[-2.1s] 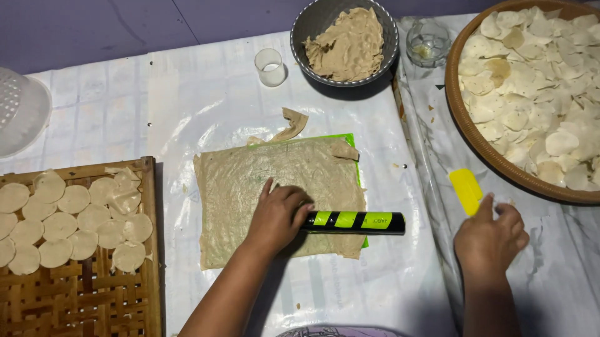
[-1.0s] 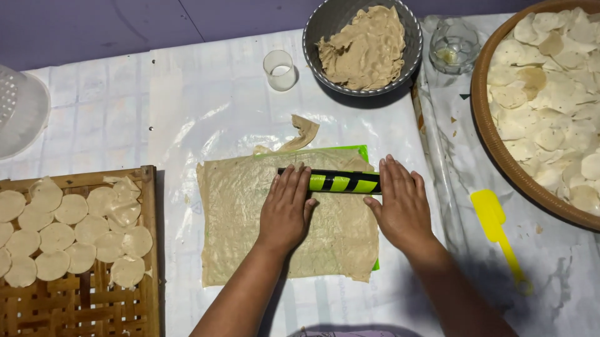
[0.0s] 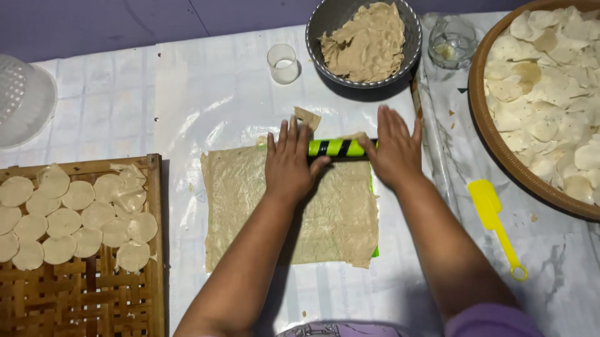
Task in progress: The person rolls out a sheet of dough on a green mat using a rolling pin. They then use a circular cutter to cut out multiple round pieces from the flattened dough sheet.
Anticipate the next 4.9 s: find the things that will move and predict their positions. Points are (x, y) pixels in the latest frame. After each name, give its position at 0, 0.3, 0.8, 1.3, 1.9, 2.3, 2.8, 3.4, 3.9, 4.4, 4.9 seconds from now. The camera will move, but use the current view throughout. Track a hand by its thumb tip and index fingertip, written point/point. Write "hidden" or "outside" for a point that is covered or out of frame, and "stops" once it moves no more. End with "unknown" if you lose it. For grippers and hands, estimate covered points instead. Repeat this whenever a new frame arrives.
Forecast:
black and green striped rolling pin: (341, 149) (351, 136) (320, 192) (324, 146) (330, 125) (333, 168) (332, 134) (341, 130) (342, 206) (336, 225) (340, 248)
left hand: (330, 160)/(306, 125) (320, 152)/(313, 124) (301, 203)/(290, 174) (283, 113)/(271, 90) (255, 92)/(255, 66) (305, 179)/(295, 150) (296, 107)/(286, 87) (258, 130)/(236, 101) (312, 158)/(287, 126) (301, 209)/(292, 179) (305, 229)/(299, 197)
right hand: (360, 137)/(381, 110) (379, 154)/(385, 128) (349, 205)/(365, 174) (348, 111)/(363, 110) (362, 136)/(358, 112) (359, 178)/(375, 150) (356, 102)/(374, 103) (378, 156)/(388, 135) (360, 170)/(370, 150) (355, 212)/(366, 186) (360, 224)/(367, 198)

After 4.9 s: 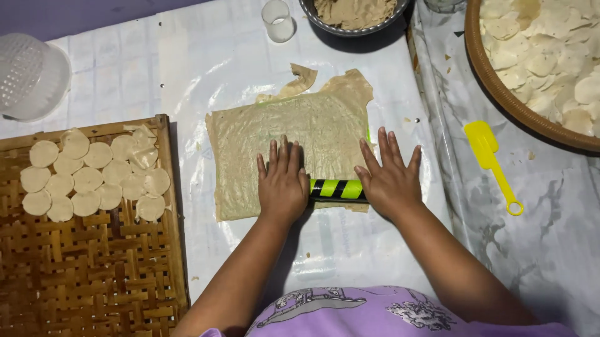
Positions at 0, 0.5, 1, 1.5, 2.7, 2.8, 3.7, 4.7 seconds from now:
black and green striped rolling pin: (337, 190) (333, 217) (425, 131) (423, 125) stops
clear plastic circular cutter: (277, 21) (277, 21) (277, 21) (277, 21) (241, 190) (242, 192) (245, 191) (274, 186)
left hand: (304, 172)/(296, 144) (299, 231)/(282, 199) (243, 205)/(216, 188) (217, 217)/(203, 196) (215, 218)/(218, 196) (218, 218)/(222, 197) stops
right hand: (356, 164)/(362, 142) (374, 233)/(370, 205) (425, 178)/(436, 148) (318, 79)/(311, 64) (255, 198)/(254, 201) (254, 199)/(255, 201) (233, 199)/(241, 184) (262, 193)/(265, 176)

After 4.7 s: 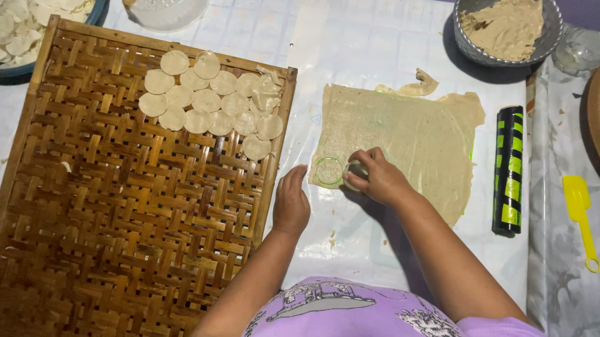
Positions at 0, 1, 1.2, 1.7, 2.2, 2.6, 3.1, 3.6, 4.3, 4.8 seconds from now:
clear plastic circular cutter: (356, 175) (389, 166) (389, 176) (387, 178) (422, 182) (417, 187) (427, 186) (450, 197) (445, 195) (337, 145)
right hand: (347, 176)/(352, 163) (382, 159)/(389, 148) (381, 173)/(386, 161) (374, 178)/(383, 168) (415, 177)/(423, 166) (406, 181)/(417, 173) (427, 179)/(429, 169) (441, 193)/(447, 182) (440, 188)/(443, 180) (329, 143)/(333, 129)

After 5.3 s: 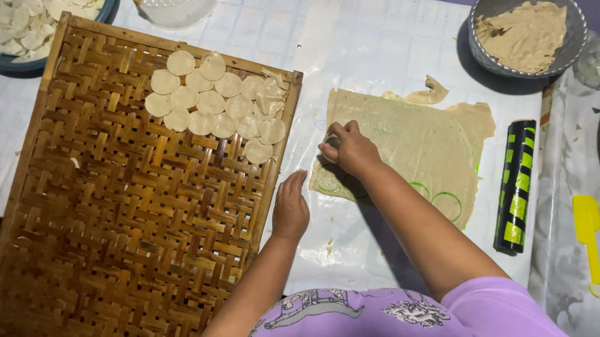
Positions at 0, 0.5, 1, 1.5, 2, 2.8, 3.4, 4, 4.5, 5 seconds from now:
clear plastic circular cutter: (333, 149) (349, 141) (362, 158) (362, 157) (394, 163) (391, 162) (424, 169) (422, 169) (456, 180) (451, 177)
right hand: (322, 147)/(331, 138) (342, 134)/(349, 124) (351, 156)/(358, 147) (351, 153)/(358, 144) (387, 160)/(394, 149) (381, 155)/(388, 148) (416, 164)/(424, 155) (415, 163)/(423, 154) (451, 172)/(459, 165) (445, 169)/(453, 165)

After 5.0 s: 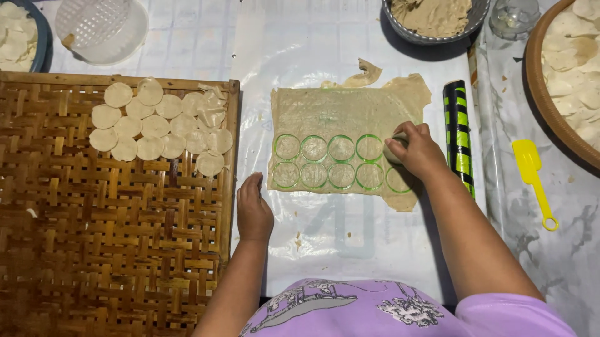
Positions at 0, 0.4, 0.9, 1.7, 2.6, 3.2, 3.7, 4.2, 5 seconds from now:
clear plastic circular cutter: (397, 148) (394, 138) (288, 120) (282, 120) (309, 122) (337, 111) (337, 121) (343, 117) (368, 123)
right hand: (389, 142)/(398, 136) (385, 128)/(396, 124) (279, 118)/(283, 106) (269, 116)/(278, 109) (297, 120)/(306, 112) (328, 107)/(336, 97) (326, 117)/(335, 110) (335, 109)/(343, 102) (358, 119)/(367, 112)

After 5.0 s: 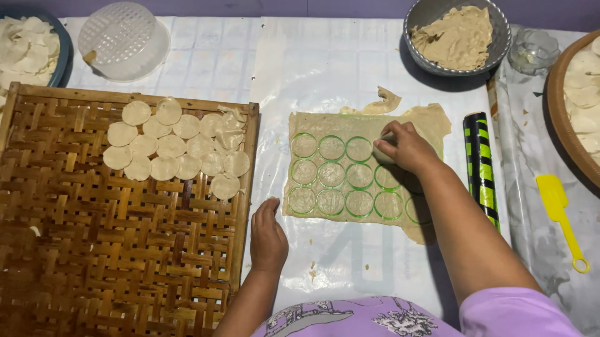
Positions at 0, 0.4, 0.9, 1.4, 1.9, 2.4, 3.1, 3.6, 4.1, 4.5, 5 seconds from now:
clear plastic circular cutter: (386, 148) (406, 138) (415, 149) (416, 153) (431, 124) (428, 126) (402, 127) (401, 129) (387, 121) (373, 130) (372, 129)
right hand: (377, 144)/(385, 136) (400, 130)/(407, 123) (406, 142)/(415, 137) (409, 144)/(415, 140) (426, 114)/(434, 111) (422, 117)/(431, 116) (395, 119)/(403, 113) (394, 122)/(401, 115) (379, 112)/(388, 107) (363, 121)/(372, 116) (363, 119)/(373, 116)

